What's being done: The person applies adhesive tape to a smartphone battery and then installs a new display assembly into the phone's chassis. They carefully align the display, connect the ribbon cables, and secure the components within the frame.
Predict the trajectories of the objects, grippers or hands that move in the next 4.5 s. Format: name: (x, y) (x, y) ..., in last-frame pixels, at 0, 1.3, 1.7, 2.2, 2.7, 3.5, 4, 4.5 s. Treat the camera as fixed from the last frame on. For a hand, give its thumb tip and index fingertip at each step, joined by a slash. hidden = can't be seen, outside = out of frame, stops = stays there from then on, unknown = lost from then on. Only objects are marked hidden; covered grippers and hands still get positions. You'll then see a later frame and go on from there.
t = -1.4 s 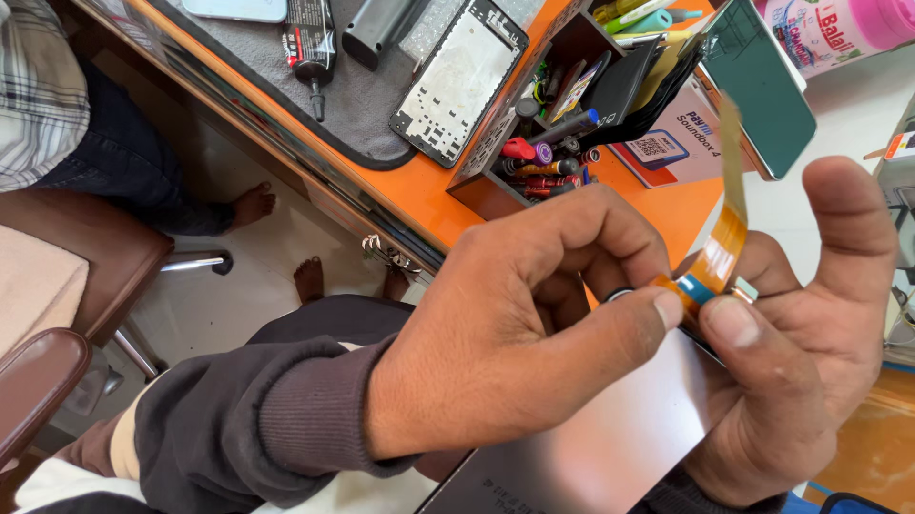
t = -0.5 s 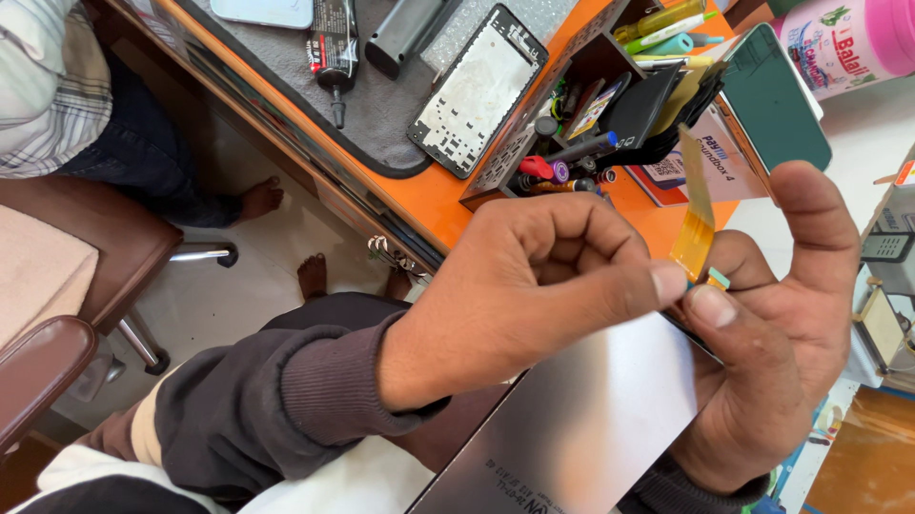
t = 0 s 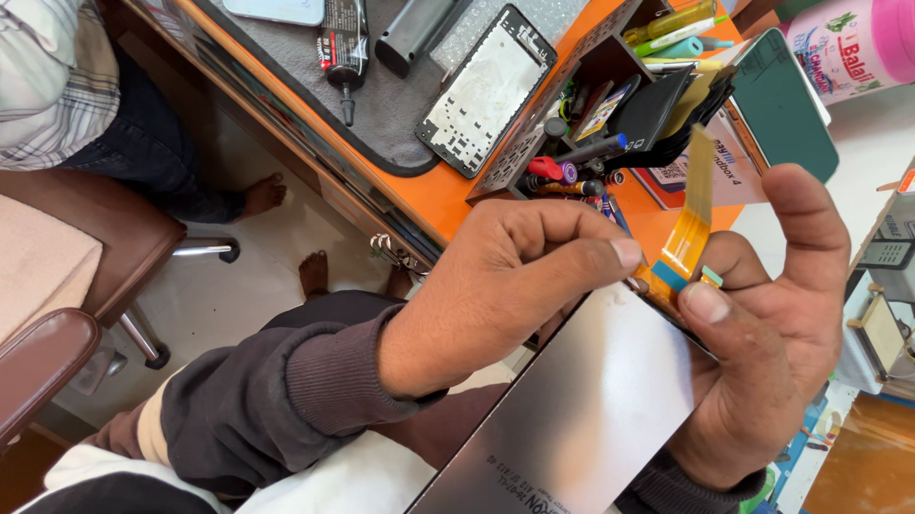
phone display assembly with orange ribbon cable: (565, 421) (503, 246) (516, 413) (527, 403) (529, 413) (521, 284) (600, 144) (590, 171)
left hand: (621, 254)/(626, 281) (509, 221)/(522, 235) (549, 239)/(557, 247) (545, 232)/(553, 240) (566, 256)/(561, 256) (502, 221)/(533, 234) unknown
right hand: (701, 308)/(773, 199) (581, 202)/(631, 122) (614, 260)/(707, 151) (687, 271)/(701, 159) (687, 272)/(691, 169) (538, 177)/(595, 100) (551, 144)/(600, 84) (574, 165)/(623, 104)

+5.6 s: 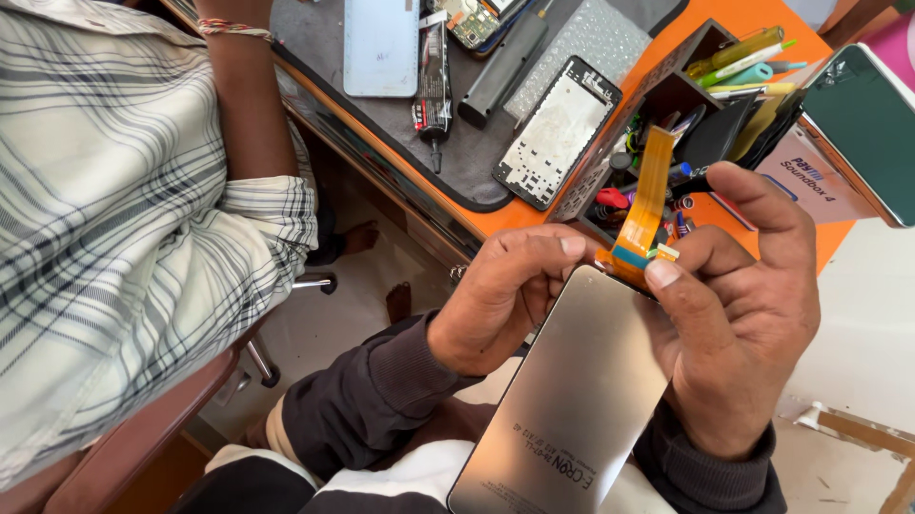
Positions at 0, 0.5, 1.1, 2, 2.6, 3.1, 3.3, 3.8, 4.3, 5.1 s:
phone display assembly with orange ribbon cable: (565, 400) (564, 399) (563, 399) (560, 403) (595, 416) (595, 410) (591, 412) (583, 410) (573, 408) (580, 401)
left hand: (571, 244)/(600, 264) (572, 270)/(602, 261) (570, 267)/(605, 259) (570, 280)/(599, 264) (593, 326)/(631, 281) (621, 316)/(640, 278) (631, 302)/(621, 294) (608, 295)/(608, 291) (605, 289)/(597, 290) (597, 275)/(616, 260)
right hand: (663, 268)/(721, 193) (665, 265)/(726, 190) (665, 265)/(729, 194) (660, 272)/(745, 211) (736, 310)/(737, 320) (729, 300)/(728, 315) (721, 292)/(721, 306) (707, 283)/(825, 209) (694, 278)/(815, 208) (702, 281)/(804, 216)

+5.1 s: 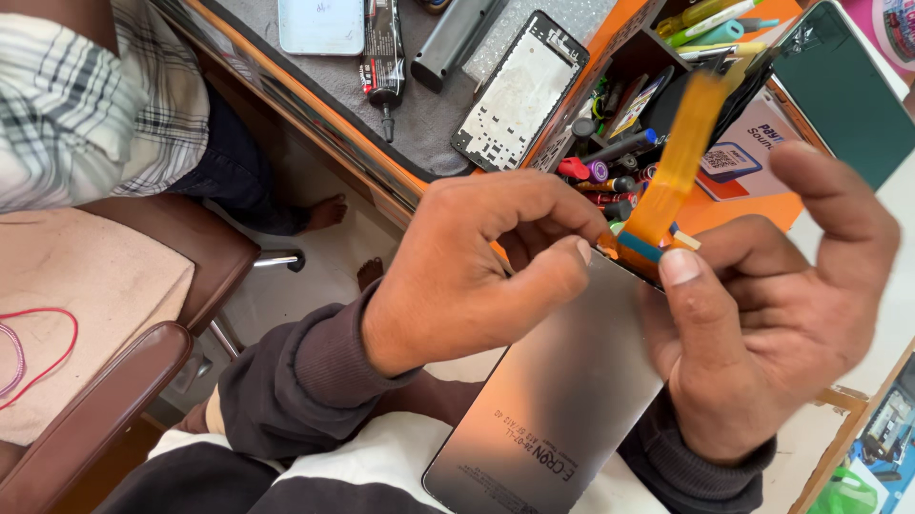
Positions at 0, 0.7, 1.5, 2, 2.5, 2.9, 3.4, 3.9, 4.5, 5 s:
phone display assembly with orange ribbon cable: (549, 388) (546, 393) (538, 401) (536, 409) (535, 409) (538, 406) (539, 407) (540, 406) (541, 392) (558, 388)
left hand: (570, 254)/(590, 236) (597, 251)/(600, 240) (589, 257)/(606, 250) (588, 264)/(605, 252) (583, 265)/(597, 253) (583, 264)/(600, 250) (583, 269)/(599, 253) (585, 269)/(602, 259) (567, 256)/(580, 245) (577, 265)/(586, 238)
right hand: (682, 259)/(794, 187) (666, 256)/(757, 190) (636, 260)/(639, 245) (624, 258)/(631, 241) (619, 263)/(625, 238) (625, 263)/(632, 245) (624, 255)/(630, 233) (621, 262)/(634, 251) (767, 339)/(801, 326) (675, 241)/(676, 221)

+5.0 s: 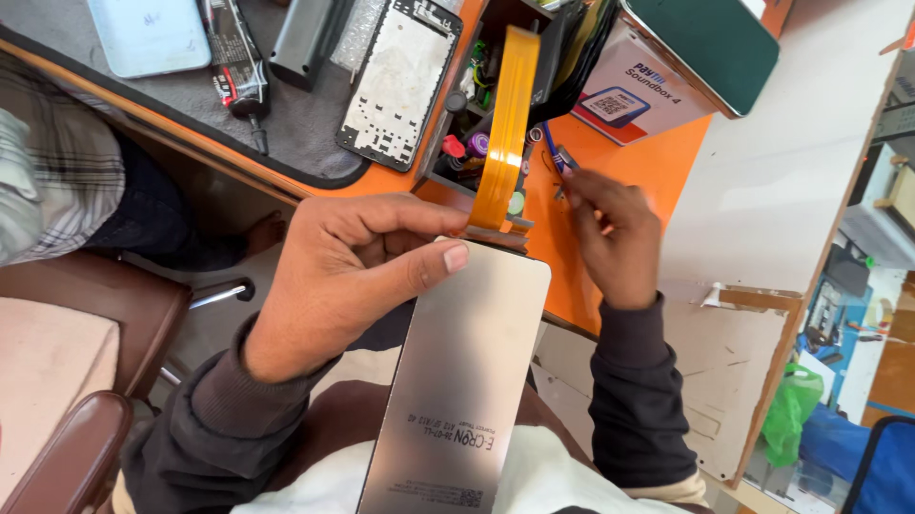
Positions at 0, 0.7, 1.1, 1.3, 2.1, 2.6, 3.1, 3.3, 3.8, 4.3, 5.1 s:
phone display assembly with orange ribbon cable: (457, 385) (453, 378) (448, 347) (456, 347) (453, 339) (454, 338) (449, 340) (446, 341) (447, 337) (459, 333) (473, 336)
left hand: (451, 257)/(463, 224) (423, 232)/(487, 205) (401, 232)/(523, 274) (401, 262)/(510, 276) (380, 272)/(512, 233) (381, 267)/(504, 232) (369, 268)/(504, 232) (361, 274)/(503, 226) (363, 265)/(495, 222) (359, 258)/(520, 249) (385, 253)/(534, 254)
right hand: (576, 199)/(573, 179) (505, 232)/(520, 229) (489, 242)/(498, 221) (485, 278)/(500, 245) (475, 288)/(481, 273) (474, 279)/(472, 275) (463, 281)/(462, 277) (462, 282)/(461, 280) (478, 290)/(453, 278) (550, 324)/(687, 317) (534, 329)/(652, 237)

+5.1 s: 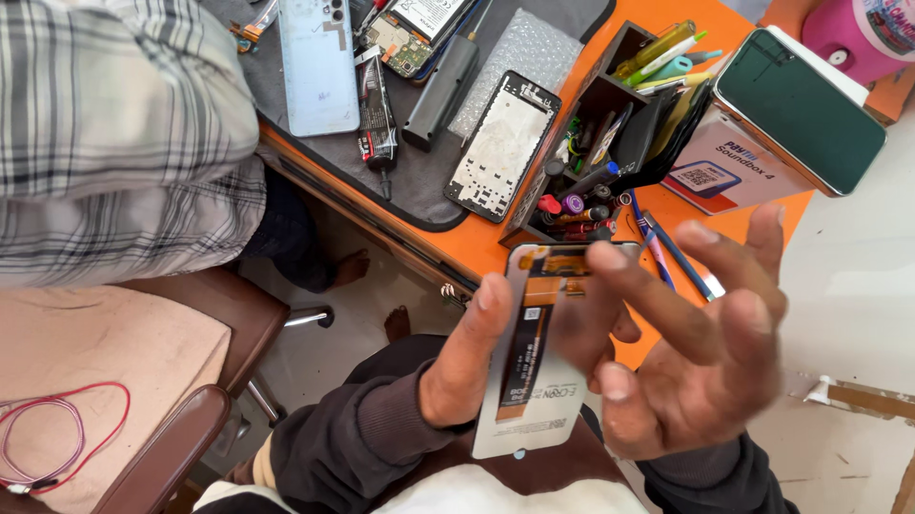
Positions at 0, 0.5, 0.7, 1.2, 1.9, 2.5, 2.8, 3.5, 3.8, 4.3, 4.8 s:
phone display assembly with orange ribbon cable: (546, 354) (539, 351) (535, 355) (490, 348) (465, 337) (545, 306) (441, 361) (737, 471) (890, 452) outside outside
left hand: (481, 276)/(605, 291) (484, 274)/(590, 300) (485, 290)/(597, 281) (531, 425)/(546, 282) (500, 367)/(557, 305) (426, 344)/(448, 236) (360, 269)/(431, 274) (532, 321)/(602, 360) (459, 179)/(440, 139) (510, 172)/(460, 90) (513, 168)/(483, 162)
right hand: (601, 353)/(707, 276) (559, 378)/(640, 270) (624, 407)/(730, 298) (559, 452)/(589, 290) (515, 415)/(580, 247) (601, 467)/(515, 309) (595, 511)/(483, 373) (731, 465)/(821, 385) outside outside outside

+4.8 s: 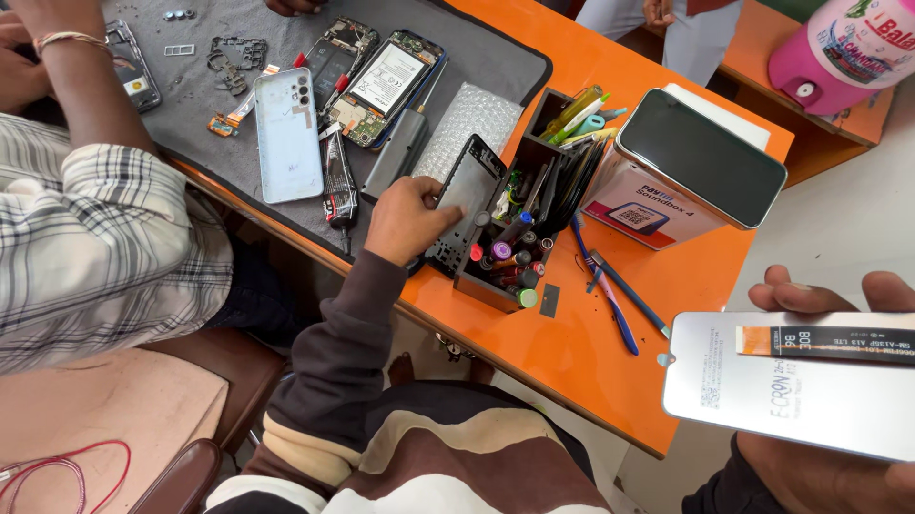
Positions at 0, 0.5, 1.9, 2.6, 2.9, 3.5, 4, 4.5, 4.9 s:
phone display assembly with orange ribbon cable: (815, 385) (795, 381) (538, 202) (426, 132) (420, 139) (423, 168) (426, 180) (462, 204) (509, 217)
black phone chassis with silver plate: (460, 206) (414, 192) (441, 276) (514, 291) (519, 292) (536, 295) (531, 302) (526, 293) (524, 288)
left hand: (460, 209)/(435, 206) (403, 213)/(397, 181) (338, 328)/(407, 216) (395, 351)/(471, 210) (417, 363)/(460, 206) (433, 369)/(462, 224) (427, 366)/(472, 253) (416, 356)/(474, 253) (409, 352)/(473, 239)
right hand: outside/(863, 283) (771, 379)/(816, 275) (520, 276)/(556, 165) (360, 169)/(452, 56) (367, 173)/(441, 62) (393, 191)/(428, 86) (399, 208)/(438, 103) (438, 232)/(474, 126) (482, 250)/(519, 146)

